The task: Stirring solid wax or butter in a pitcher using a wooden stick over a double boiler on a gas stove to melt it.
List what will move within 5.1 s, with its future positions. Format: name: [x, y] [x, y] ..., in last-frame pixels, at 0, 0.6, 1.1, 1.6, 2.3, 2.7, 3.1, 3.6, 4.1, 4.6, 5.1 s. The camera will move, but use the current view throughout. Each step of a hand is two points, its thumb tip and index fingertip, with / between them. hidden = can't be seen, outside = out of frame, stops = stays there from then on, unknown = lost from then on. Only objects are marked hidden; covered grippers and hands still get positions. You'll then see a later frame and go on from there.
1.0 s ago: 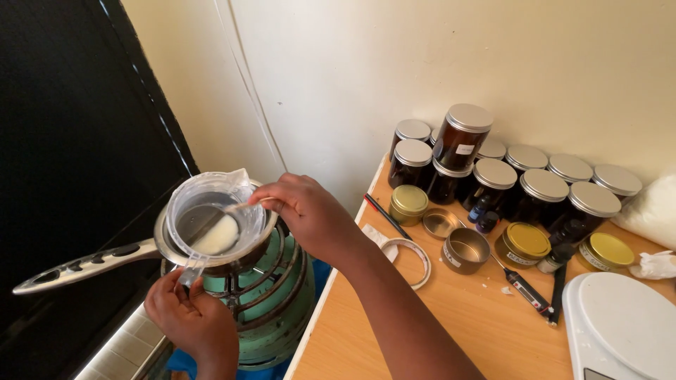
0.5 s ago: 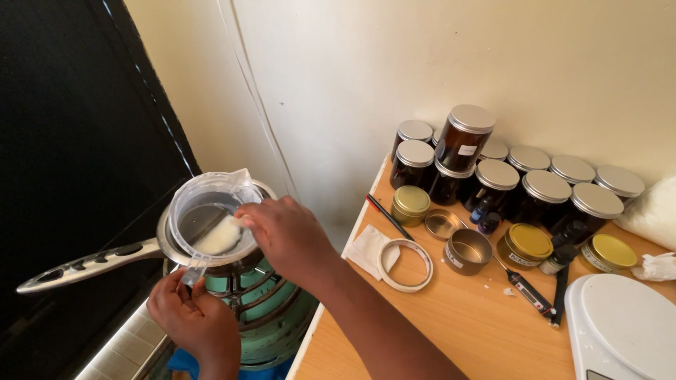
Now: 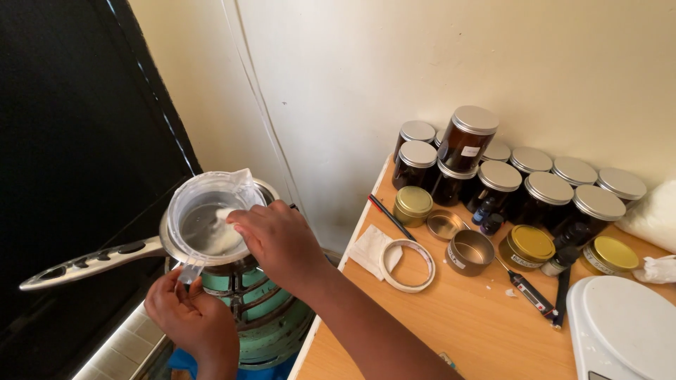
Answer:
flat wooden stirring stick: [225, 224] [223, 238] [234, 214] [228, 233] [254, 216] stops
left hand: [191, 297]/[181, 271] [194, 295]/[183, 269] [189, 289]/[175, 271] [191, 275]/[172, 266] [190, 270]/[171, 262] [201, 265]/[186, 253] [204, 265]/[187, 253] stops
right hand: [241, 227]/[227, 218] [239, 233]/[224, 232] [249, 222]/[235, 212] [234, 240]/[231, 217] [244, 241]/[249, 205] [257, 232]/[261, 203] [261, 232]/[264, 203] stops

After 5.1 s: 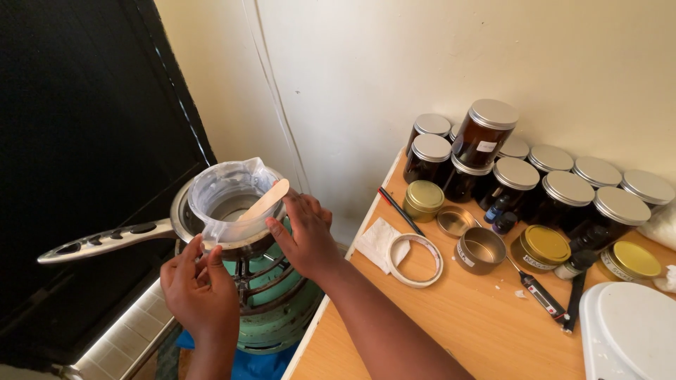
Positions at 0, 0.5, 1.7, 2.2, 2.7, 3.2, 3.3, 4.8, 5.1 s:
flat wooden stirring stick: [263, 203] [255, 213] [239, 222] [246, 218] [251, 207] [257, 204] [244, 216] [257, 216] [256, 205]
left hand: [216, 250]/[199, 238] [218, 257]/[203, 246] [210, 270]/[202, 248] [211, 269]/[202, 247] [210, 269]/[202, 248] [194, 269]/[189, 246] stops
right hand: [271, 219]/[275, 191] [269, 217]/[275, 194] [258, 228]/[249, 219] [263, 225]/[257, 217] [267, 223]/[257, 213] [268, 219]/[260, 209] [262, 224]/[255, 215] [262, 224]/[255, 217] [270, 222]/[261, 214]

